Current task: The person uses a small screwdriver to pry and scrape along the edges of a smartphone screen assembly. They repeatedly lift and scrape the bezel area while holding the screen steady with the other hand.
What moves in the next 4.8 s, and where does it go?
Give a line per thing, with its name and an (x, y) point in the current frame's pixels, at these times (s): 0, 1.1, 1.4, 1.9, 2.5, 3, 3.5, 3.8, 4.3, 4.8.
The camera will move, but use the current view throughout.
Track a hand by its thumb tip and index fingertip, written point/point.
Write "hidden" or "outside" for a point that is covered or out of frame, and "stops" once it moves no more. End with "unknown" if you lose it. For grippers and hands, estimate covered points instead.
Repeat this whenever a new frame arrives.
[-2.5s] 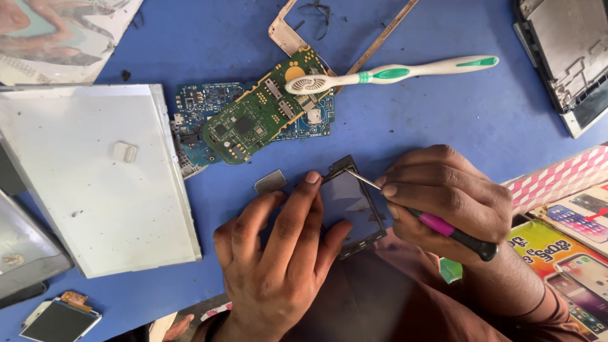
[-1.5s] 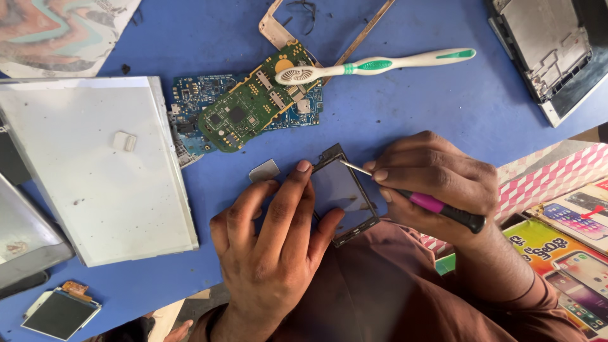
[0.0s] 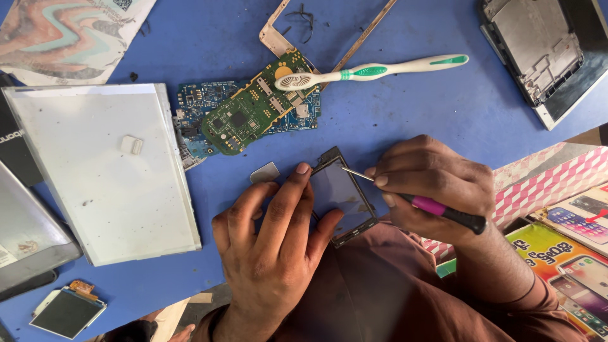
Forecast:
small screwdriver with purple and black handle: (424, 204) (417, 205) (415, 204) (416, 202) (417, 197) (409, 208) (408, 207) (406, 201) (413, 192) (403, 204)
left hand: (339, 209)/(301, 186) (339, 207)/(301, 188) (338, 207)/(300, 186) (337, 206)/(300, 186) (328, 200)/(301, 177) (310, 179)/(294, 177) (273, 214)/(257, 225) (273, 285)/(253, 302) (189, 298)/(169, 289) (318, 244)/(302, 221)
right hand: (374, 174)/(383, 172) (370, 173)/(379, 167) (365, 175)/(376, 168) (378, 169)/(383, 169) (368, 173)/(380, 165) (364, 190)/(371, 176) (366, 187)/(370, 175) (367, 180)/(371, 171) (373, 176)/(378, 163) (360, 184)/(369, 174)

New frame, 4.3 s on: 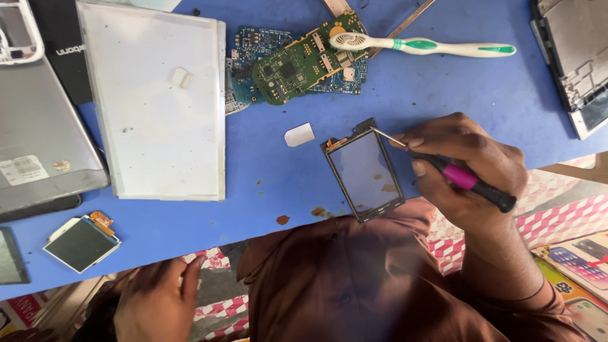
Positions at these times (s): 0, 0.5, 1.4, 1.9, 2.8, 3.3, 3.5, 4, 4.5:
small screwdriver with purple and black handle: (454, 174) (443, 184) (451, 173) (454, 172) (455, 171) (453, 172) (457, 169) (451, 173) (450, 171)
black-bordered phone touchscreen glass: (363, 173) (363, 173) (378, 174) (377, 174) (374, 175) stops
left hand: (196, 263)/(179, 251) (350, 215)/(341, 188) (370, 184)/(352, 163) (369, 186)/(352, 163) (366, 185)/(350, 162) (368, 184)/(350, 161) (368, 183)/(350, 160) (367, 183)/(349, 160) (366, 183)/(349, 155)
right hand: (414, 156)/(423, 142) (399, 163)/(415, 150) (410, 146)/(418, 135) (410, 146)/(420, 134) (407, 153)/(416, 138) (407, 146)/(417, 136) (409, 148)/(419, 136) (404, 151)/(416, 140) (409, 143)/(415, 135)

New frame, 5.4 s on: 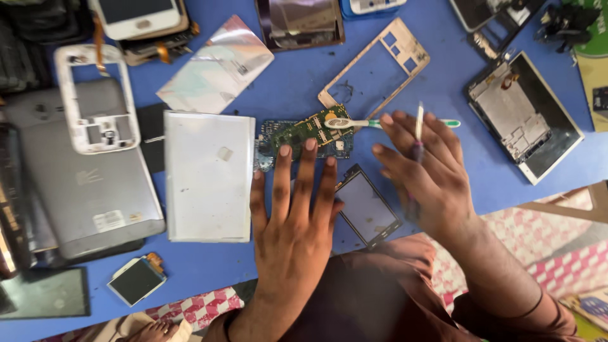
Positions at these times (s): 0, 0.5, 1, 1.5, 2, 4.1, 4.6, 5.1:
small screwdriver with purple and black handle: (417, 154) (450, 136) (460, 86) (431, 82) (443, 124) (418, 188) (390, 178) (409, 189)
white and green toothbrush: (391, 123) (397, 103) (424, 60) (406, 57) (428, 53) stops
green circuit board: (306, 133) (308, 134) (240, 103) (228, 107) (214, 75) stops
blue circuit board: (274, 132) (325, 155) (258, 117) (232, 131) (161, 88) stops
large white rectangular panel: (209, 177) (199, 206) (159, 205) (121, 159) stops
left hand: (340, 203)/(327, 164) (321, 174)/(312, 135) (257, 133)/(246, 101) (262, 137)/(247, 108) (295, 156)/(284, 136) unknown
right hand: (388, 164)/(384, 150) (422, 140)/(413, 129) (430, 66)/(421, 57) (402, 91)/(403, 80) (405, 119)/(406, 109) (399, 200)/(381, 178) (376, 191)/(377, 174) (387, 198)/(392, 181)

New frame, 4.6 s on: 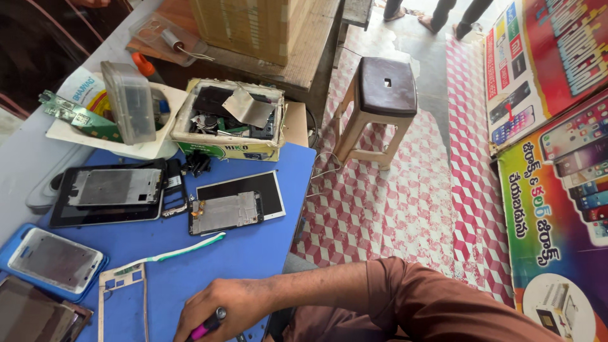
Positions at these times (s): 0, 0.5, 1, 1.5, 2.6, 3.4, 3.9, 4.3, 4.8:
small screwdriver with purple and black handle: (201, 331) (208, 327) (198, 317) (188, 325) (189, 318) stops
black-bordered phone touchscreen glass: hidden hidden (247, 305) (254, 303) stops
right hand: outside outside (193, 328)/(180, 324) (185, 334)/(171, 335) (187, 327)/(173, 328) (189, 326)/(174, 328) stops

